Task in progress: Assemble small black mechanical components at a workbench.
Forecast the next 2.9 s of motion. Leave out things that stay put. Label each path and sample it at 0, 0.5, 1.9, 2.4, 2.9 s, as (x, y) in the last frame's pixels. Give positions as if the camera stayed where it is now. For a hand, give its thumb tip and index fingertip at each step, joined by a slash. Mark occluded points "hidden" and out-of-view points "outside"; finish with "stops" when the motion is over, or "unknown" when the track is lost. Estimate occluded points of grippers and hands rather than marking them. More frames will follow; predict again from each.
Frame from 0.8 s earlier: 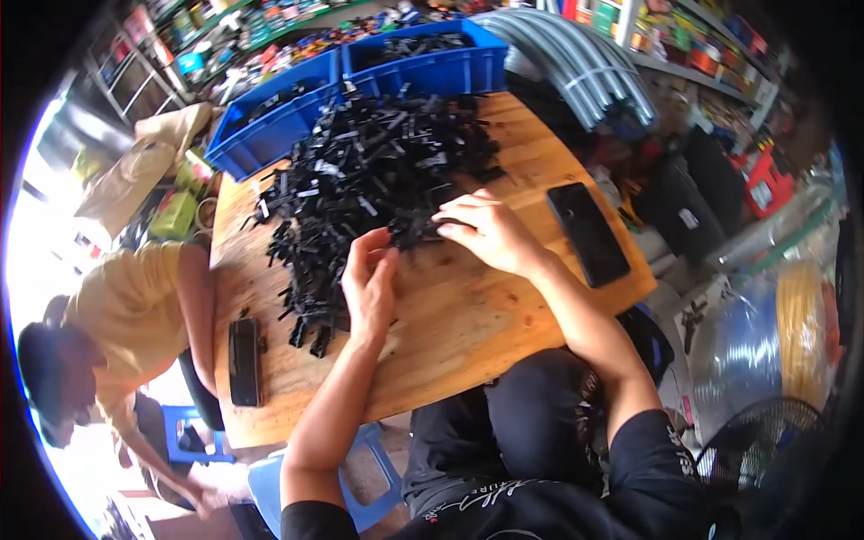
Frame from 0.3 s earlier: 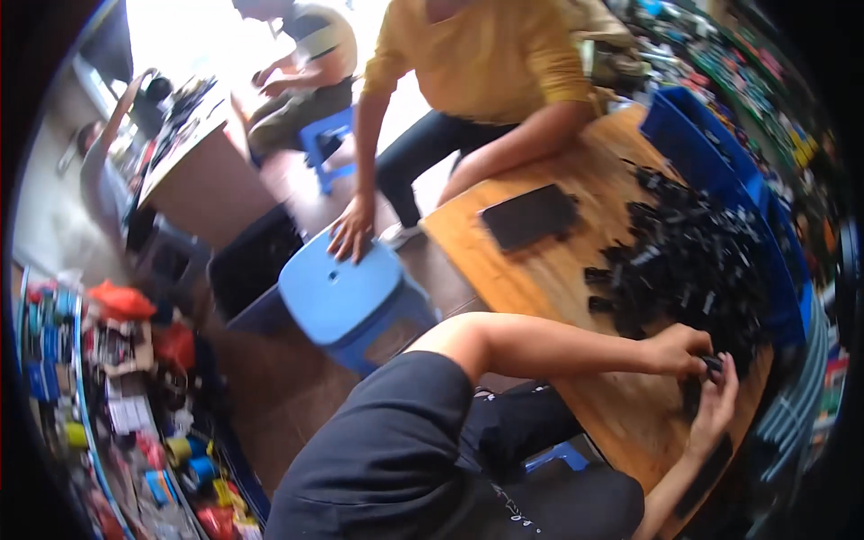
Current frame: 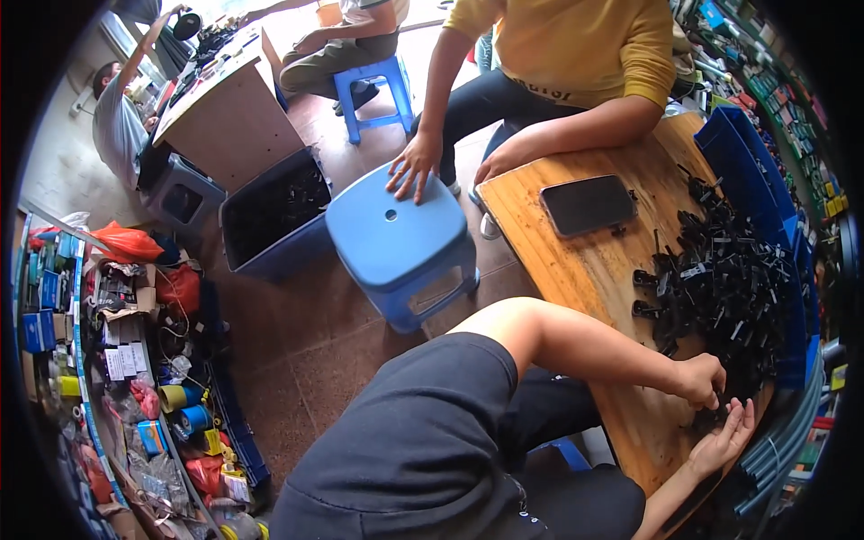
black plastic component: (714, 394) (720, 397) (697, 364) (698, 373) (703, 357)
small thin black part: hidden hidden (706, 406) (720, 393) (727, 396)
left hand: (710, 407)/(714, 396) (713, 397)/(719, 391) (711, 352)/(713, 350) (700, 391)/(719, 383) (708, 381)/(709, 373)
right hand: (738, 412)/(745, 398) (723, 407)/(724, 397) (704, 414)/(712, 405) (719, 408)/(719, 397) (724, 404)/(731, 396)

